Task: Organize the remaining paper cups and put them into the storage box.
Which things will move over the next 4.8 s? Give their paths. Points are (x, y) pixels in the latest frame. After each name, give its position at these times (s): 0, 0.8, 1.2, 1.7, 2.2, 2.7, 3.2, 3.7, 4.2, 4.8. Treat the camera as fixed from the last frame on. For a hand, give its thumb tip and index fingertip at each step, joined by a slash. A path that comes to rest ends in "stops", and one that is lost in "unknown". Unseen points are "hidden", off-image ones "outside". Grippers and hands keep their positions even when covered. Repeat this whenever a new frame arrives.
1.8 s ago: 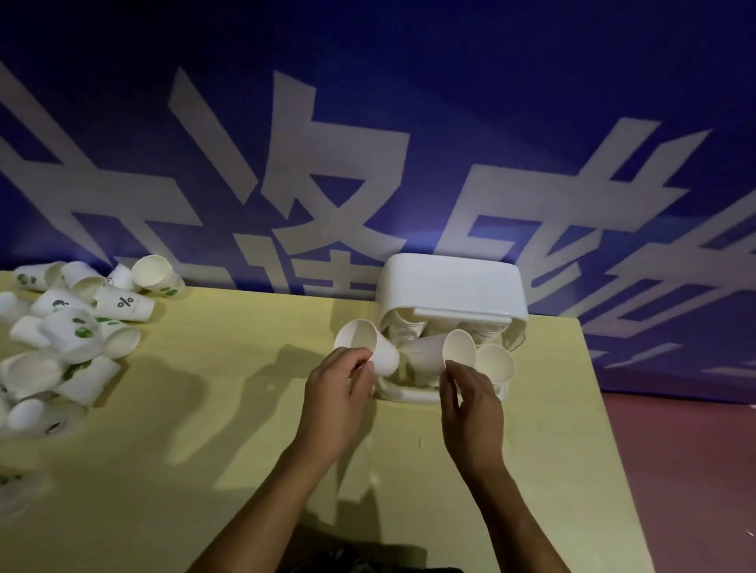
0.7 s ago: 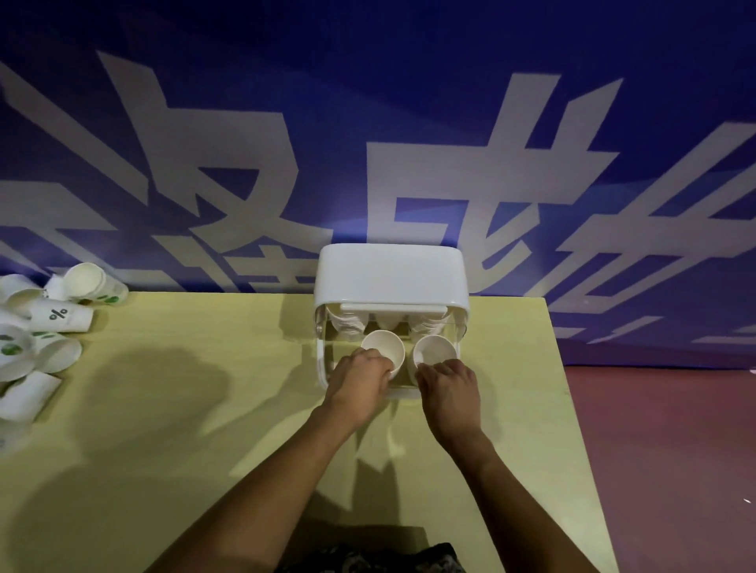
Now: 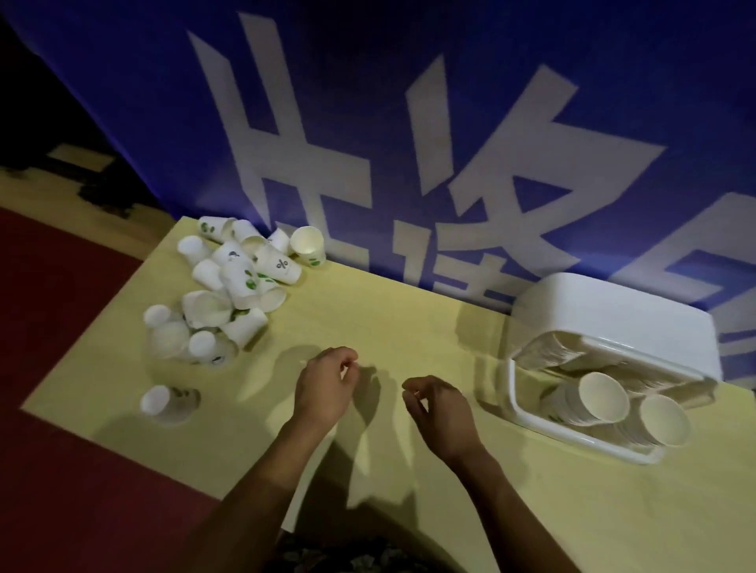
white paper cup with pale interior: (207, 310) (218, 308) (222, 299) (283, 311) (460, 358) (625, 391) (620, 401) (602, 393) stops
paper cup with green leaves: (241, 281) (239, 279) (244, 275) (330, 308) (520, 374) (744, 434) (705, 423) (673, 423) stops
left hand: (352, 365)/(356, 357) (201, 297)/(208, 290) (204, 283)/(209, 287) (266, 292)/(257, 294) (442, 344)/(449, 344) (611, 378)/(620, 378) (635, 407)/(629, 391) (617, 416)/(618, 413) (443, 376)/(446, 369) (209, 345)/(210, 335)
right hand: (406, 392)/(403, 399) (236, 289)/(246, 263) (239, 279)/(249, 270) (328, 314)/(330, 310) (523, 394)/(523, 387) (726, 467)/(729, 449) (686, 452)/(683, 436) (651, 440)/(637, 439) (518, 408)/(513, 415) (284, 363)/(280, 356)

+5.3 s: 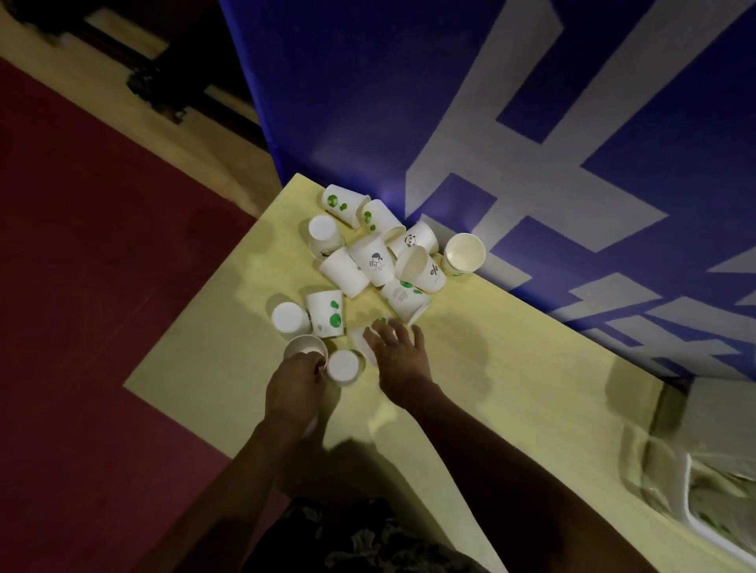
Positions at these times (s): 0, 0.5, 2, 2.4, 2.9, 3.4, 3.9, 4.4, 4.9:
white paper cup: (306, 353) (333, 332) outside outside outside outside stops
paper cup with green globes: (367, 343) (405, 376) outside outside outside outside stops
paper cup with green globes: (286, 411) (286, 411) (286, 411) (286, 411) (286, 411) (286, 411) (286, 411) (302, 416) (319, 396)
paper cup with blue logo: (344, 366) (344, 366) (344, 366) (344, 366) (344, 366) (344, 366) (344, 366) (344, 366) (362, 352)
left hand: (321, 370)/(324, 370) (346, 354)/(347, 348) outside outside outside outside (530, 444)/(528, 428) (318, 424)/(303, 398) (321, 389)/(307, 384)
right hand: (387, 363)/(368, 327) (404, 389)/(415, 354) outside outside outside outside (583, 485)/(575, 481) (386, 402)/(388, 377) (361, 361)/(357, 333)

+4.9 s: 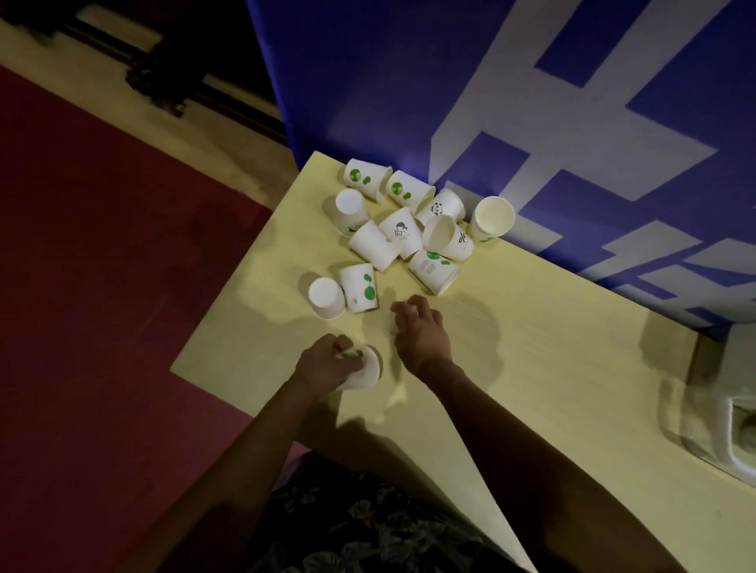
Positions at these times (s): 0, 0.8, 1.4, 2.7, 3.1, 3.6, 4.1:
paper cup with green globes: (359, 367) (508, 366) (695, 450) hidden hidden hidden hidden
paper cup with blue logo: (399, 321) (586, 370) outside outside outside stops
paper cup with green circles: (359, 287) (359, 287) (359, 287) (359, 287) (359, 287) (359, 287) (374, 291)
left hand: (366, 358)/(351, 354) (540, 371)/(540, 333) outside (727, 448)/(731, 442) (645, 407)/(645, 403) (391, 310)/(384, 292) (361, 297)/(358, 287)
right hand: (400, 330)/(393, 304) (606, 394)/(633, 365) outside outside (697, 436)/(685, 421) (482, 345)/(473, 342) (441, 282)/(437, 285)

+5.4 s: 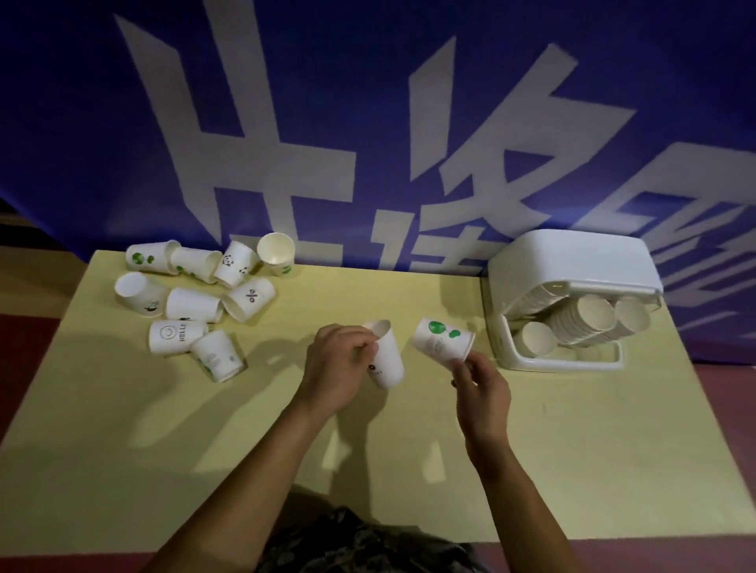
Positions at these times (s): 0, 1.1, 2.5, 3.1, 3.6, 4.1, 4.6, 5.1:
paper cup with green leaves and text: (443, 341) (581, 338) hidden hidden hidden hidden hidden hidden
paper cup with cartoon figure: (382, 353) (548, 322) (536, 336) (536, 336) (536, 336) hidden hidden hidden
paper cup with percent sign: (249, 299) (249, 299) (249, 299) (354, 314) (396, 329) (567, 325) (542, 334) (559, 341)
paper cup with green circles: (219, 354) (219, 354) (219, 354) (237, 356) (307, 315) (453, 314) (520, 314) (540, 328)
left hand: (371, 343)/(373, 351) (566, 340)/(568, 333) (251, 371)/(244, 357) (223, 344)/(228, 325) (306, 330)/(313, 319) (463, 327)/(466, 324) (539, 329)/(537, 325) (542, 347)/(547, 346)
right hand: (457, 363)/(451, 363) (562, 366)/(558, 352) (371, 358)/(374, 356) (357, 333)/(352, 337) (401, 344)/(398, 340) (575, 342)/(569, 342) (550, 372)/(542, 364) (586, 376)/(578, 367)

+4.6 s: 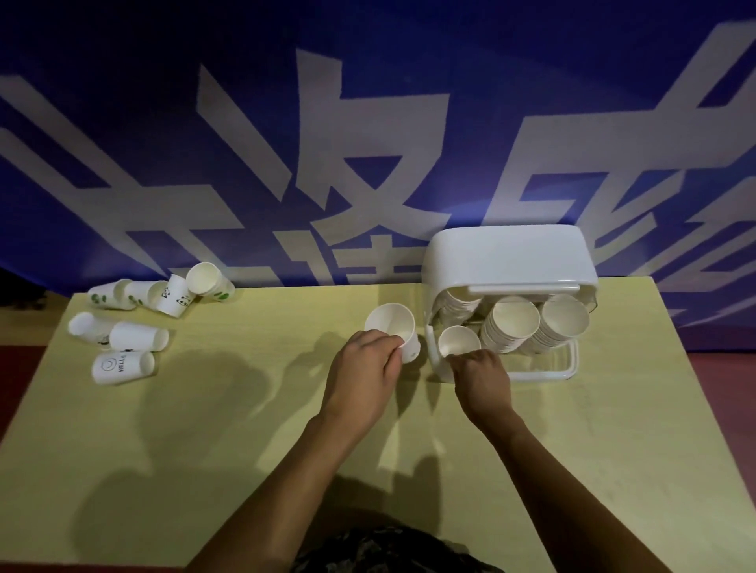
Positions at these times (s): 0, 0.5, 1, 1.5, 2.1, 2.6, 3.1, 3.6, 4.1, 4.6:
paper cup with green circles: (393, 330) (456, 338) (457, 345) (457, 345) (457, 345) (457, 345) (457, 345) hidden hidden hidden
HELLO smiley paper cup: (123, 366) (123, 366) (123, 366) (123, 366) (126, 365) (132, 364) (179, 357) (306, 341) (378, 343) (449, 324)
paper cup with green print: (210, 281) (210, 281) (210, 281) (210, 281) (210, 281) (200, 286) (213, 338) (394, 343) (461, 343) (472, 347)
left hand: (396, 348)/(401, 342) (448, 361)/(458, 359) (407, 357)/(410, 347) (146, 386)/(149, 375) (84, 363)/(84, 361) (95, 359)/(97, 363) (137, 358)/(139, 361) (281, 349)/(288, 347) (371, 355)/(376, 353) (453, 340)/(458, 334)
right hand: (467, 388)/(455, 379) (499, 392)/(491, 382) (441, 384)/(440, 372) (254, 393)/(255, 380) (180, 330)/(188, 308) (191, 296)/(198, 303) (223, 352)/(225, 351) (410, 368)/(407, 363) (465, 365)/(461, 374) (477, 372)/(477, 354)

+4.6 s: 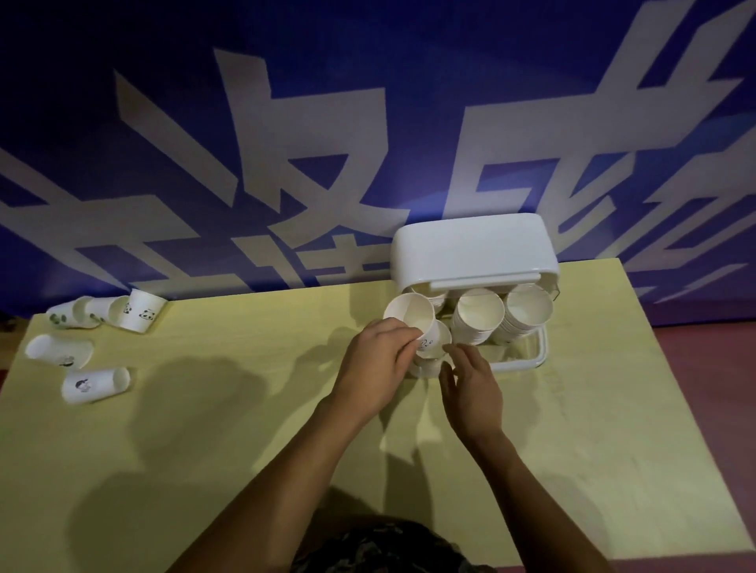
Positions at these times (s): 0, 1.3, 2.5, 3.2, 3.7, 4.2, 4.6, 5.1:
HELLO smiley paper cup: (415, 321) (445, 336) (445, 336) (445, 336) (445, 336) hidden hidden hidden
paper cup with small dark cartoon: (96, 384) (96, 384) (92, 356) (133, 356) (288, 352) (343, 335) (411, 322) (430, 335)
paper cup with panda print: (142, 311) (142, 311) (114, 315) (168, 352) (355, 351) (426, 337) (433, 341) hidden
left hand: (414, 340)/(419, 332) (128, 399)/(132, 386) (59, 354)/(75, 354) (109, 362)/(121, 358) (277, 365)/(284, 357) (336, 351)/(344, 345) (411, 343)/(418, 334) (435, 352)/(439, 352)
right hand: (445, 368)/(445, 350) (231, 386)/(231, 373) (132, 309)/(139, 312) (202, 364)/(207, 356) (386, 360)/(385, 352) (440, 370)/(435, 377) (447, 360)/(442, 346) (465, 385)/(456, 379)

